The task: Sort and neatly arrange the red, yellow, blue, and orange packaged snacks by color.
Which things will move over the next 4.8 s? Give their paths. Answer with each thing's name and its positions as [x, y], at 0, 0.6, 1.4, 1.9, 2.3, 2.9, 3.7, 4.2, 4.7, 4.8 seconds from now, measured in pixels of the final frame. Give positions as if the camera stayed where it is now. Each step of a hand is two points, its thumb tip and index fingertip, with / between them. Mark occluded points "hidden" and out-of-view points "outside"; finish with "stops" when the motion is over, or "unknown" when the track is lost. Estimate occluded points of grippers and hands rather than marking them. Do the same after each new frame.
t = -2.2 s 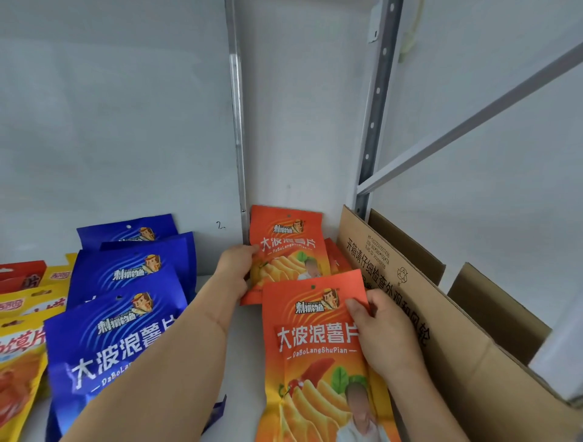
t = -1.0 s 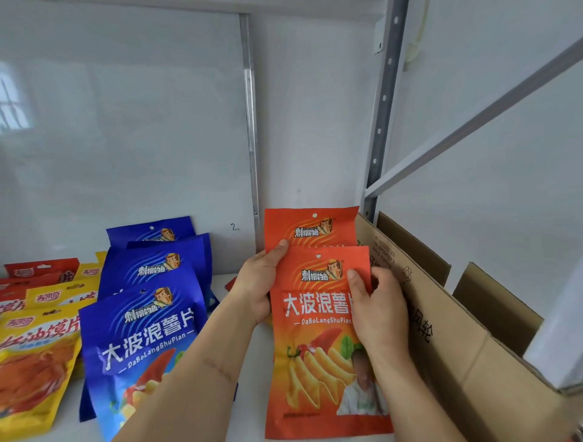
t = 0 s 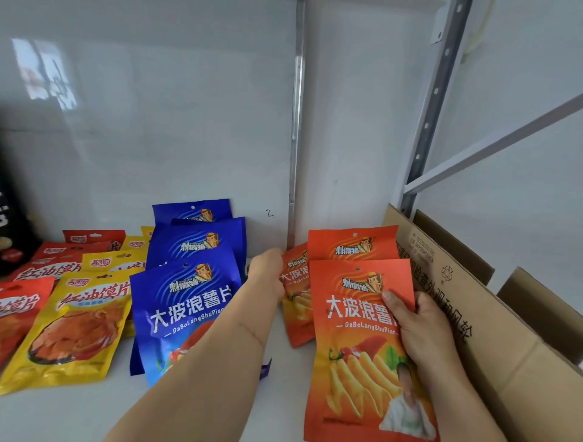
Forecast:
orange wavy chip bag: [366, 354] [362, 351] [334, 313] [314, 295] [305, 295] [299, 293] [302, 284] [311, 293] [312, 310] [314, 312]
orange wavy chip bag: [353, 248] [348, 243] [317, 213] [297, 206] [291, 205] [292, 205] [290, 200] [312, 197] [320, 226] [318, 229]
orange wavy chip bag: [297, 293] [320, 220] [300, 190] [282, 182] [281, 179] [283, 178] [280, 175] [297, 174] [298, 211] [297, 219]
orange wavy chip bag: [381, 245] [381, 245] [381, 245] [368, 267] [359, 277] [359, 274] [397, 210] [357, 284] [359, 310] [357, 311]
left hand: [286, 256]/[288, 259] [294, 240]/[308, 252] [308, 243]/[307, 248] [284, 236]/[283, 239] [278, 234]/[277, 236] [276, 232]/[275, 235] [274, 223]/[274, 225] [295, 216]/[302, 226] [301, 244]/[310, 257] [293, 234]/[309, 254]
right hand: [381, 291]/[388, 296] [379, 286]/[386, 295] [346, 251]/[357, 263] [371, 236]/[369, 249] [355, 268]/[373, 271] [351, 270]/[380, 270] [426, 195]/[436, 204] [370, 254]/[377, 263] [364, 277]/[374, 289] [365, 279]/[375, 290]

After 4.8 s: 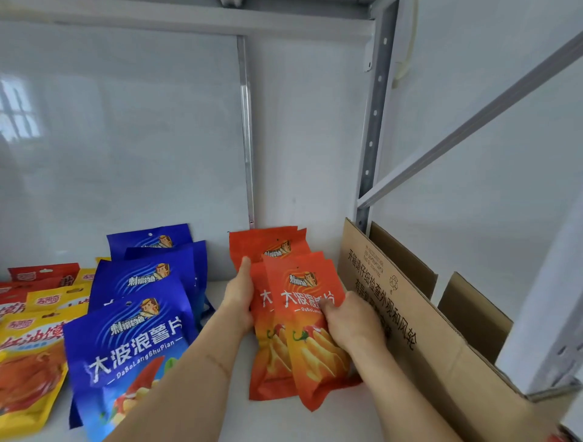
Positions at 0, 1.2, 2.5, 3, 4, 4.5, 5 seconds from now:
orange wavy chip bag: [271, 333] [273, 334] [301, 266] stops
orange wavy chip bag: [277, 248] [301, 245] stops
orange wavy chip bag: [253, 240] [280, 231] stops
orange wavy chip bag: [312, 328] [316, 328] [315, 338] [324, 335] [333, 333] stops
stack of blue wavy chip bags: [133, 328] [133, 328] [133, 328] [133, 328] [159, 350] [165, 343] [174, 336]
left hand: [251, 255]/[269, 273] [294, 278]/[289, 279] [291, 280]/[268, 293] [301, 307]/[289, 307] [114, 360]/[67, 360] [120, 348]/[93, 341] [150, 298]/[128, 306]
right hand: [322, 294]/[334, 304] [325, 287]/[349, 278] [319, 336]/[352, 308] [323, 338]/[360, 320] [205, 348]/[232, 318] [156, 366]/[210, 352] [164, 346]/[215, 332]

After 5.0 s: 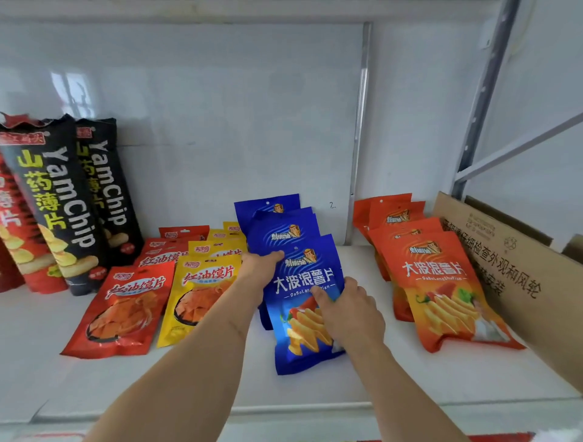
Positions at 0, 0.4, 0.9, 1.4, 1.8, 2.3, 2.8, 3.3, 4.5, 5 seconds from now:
stack of blue wavy chip bags: [299, 284] [299, 284] [321, 279] [333, 273] [335, 275] [338, 273] [346, 274] stops
stack of yellow snack packets: [200, 287] [200, 287] [200, 287] [200, 287] [200, 287] [200, 287] [222, 284] [232, 292] [236, 290] [243, 290]
left hand: [289, 250]/[265, 257] [294, 241]/[275, 248] [312, 241]/[300, 248] [319, 237]/[306, 251] [324, 252]/[304, 254] [315, 252]/[295, 254] [214, 269]/[185, 257] [219, 272]/[189, 257] [224, 231]/[215, 235] [225, 268]/[219, 254]
right hand: [314, 283]/[343, 279] [315, 279]/[342, 271] [341, 273]/[363, 264] [340, 272]/[374, 259] [341, 279]/[369, 265] [351, 284]/[375, 275] [269, 256]/[281, 246] [241, 245]/[260, 252] [257, 230]/[262, 235] [263, 235]/[275, 244]

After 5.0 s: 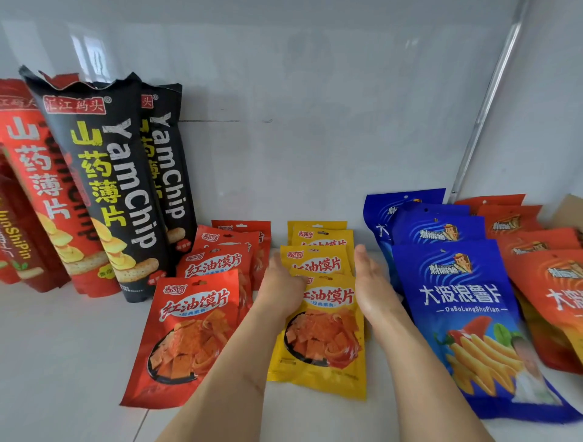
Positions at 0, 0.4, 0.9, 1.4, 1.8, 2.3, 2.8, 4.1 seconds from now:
stack of yellow snack packets: [323, 305] [330, 304] [338, 299] [346, 294] [346, 294] [346, 294] [346, 294] [336, 305]
stack of red snack packets: [193, 317] [193, 317] [193, 317] [211, 314] [224, 311] [235, 306] [247, 303] [224, 310]
left hand: [304, 279]/[295, 260] [302, 275]/[299, 263] [312, 269]/[302, 255] [183, 303]/[157, 284] [207, 304]/[187, 288] [224, 281]/[214, 266] [235, 277]/[221, 261] [290, 312]/[286, 287]
right hand: [360, 243]/[360, 251] [339, 260]/[343, 259] [344, 261]/[358, 259] [253, 253]/[268, 247] [226, 239]/[250, 252] [244, 243]/[259, 249] [253, 252]/[272, 249] [340, 290]/[344, 283]

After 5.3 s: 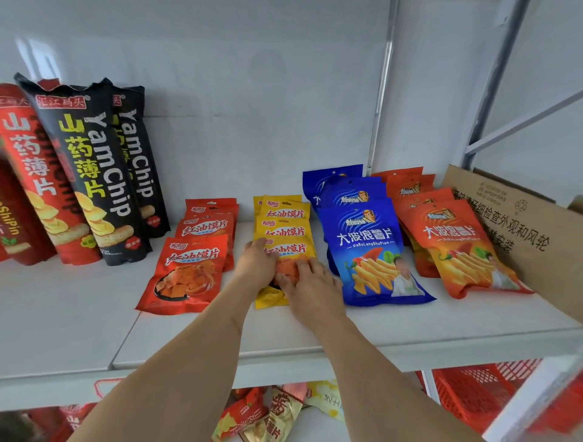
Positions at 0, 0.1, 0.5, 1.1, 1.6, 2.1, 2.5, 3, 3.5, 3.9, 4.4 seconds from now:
tall black YamChip bag: [91, 173] [91, 173] [91, 173] [91, 173] [108, 168] [114, 167] [122, 166] [112, 164] [118, 166] stops
tall red YamChip bag: [38, 178] [38, 178] [38, 178] [38, 178] [44, 172] [46, 169] stops
small dark red yam chip bag: [14, 219] [14, 219] [14, 219] [14, 219] [14, 219] [14, 219] [14, 219] [14, 219] [14, 219] [11, 205] [20, 207]
left hand: [275, 248]/[265, 237] [270, 247]/[265, 237] [259, 242]/[256, 232] [91, 241]/[74, 225] [51, 217]/[20, 204] [59, 184]/[14, 169] [66, 186]/[30, 174] [52, 188]/[13, 178] outside outside outside
right hand: [281, 271]/[297, 260] [290, 268]/[299, 258] [294, 260]/[297, 248] [121, 213]/[143, 200] [77, 233]/[142, 202] [94, 236]/[135, 212] [103, 233]/[146, 210] [91, 253]/[141, 237] outside/[47, 238] outside/[46, 232] [14, 246]/[53, 230]

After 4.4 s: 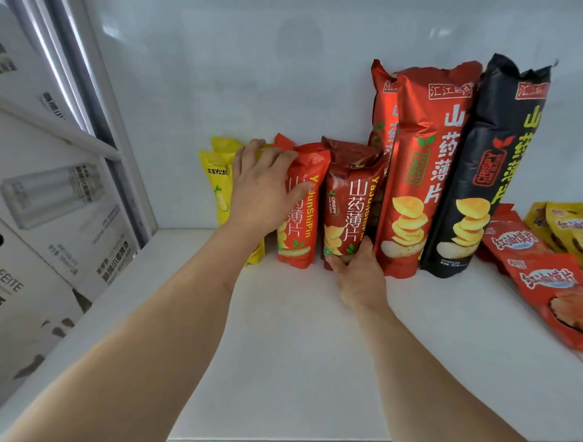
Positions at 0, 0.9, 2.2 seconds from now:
small yellow yam chip bag: [223, 196] [242, 208] [242, 202]
left hand: [309, 182]/[290, 156] [237, 163]/[195, 146] [254, 225]/[224, 204]
right hand: [329, 254]/[357, 236] [293, 264]/[318, 250] [285, 249]/[314, 248]

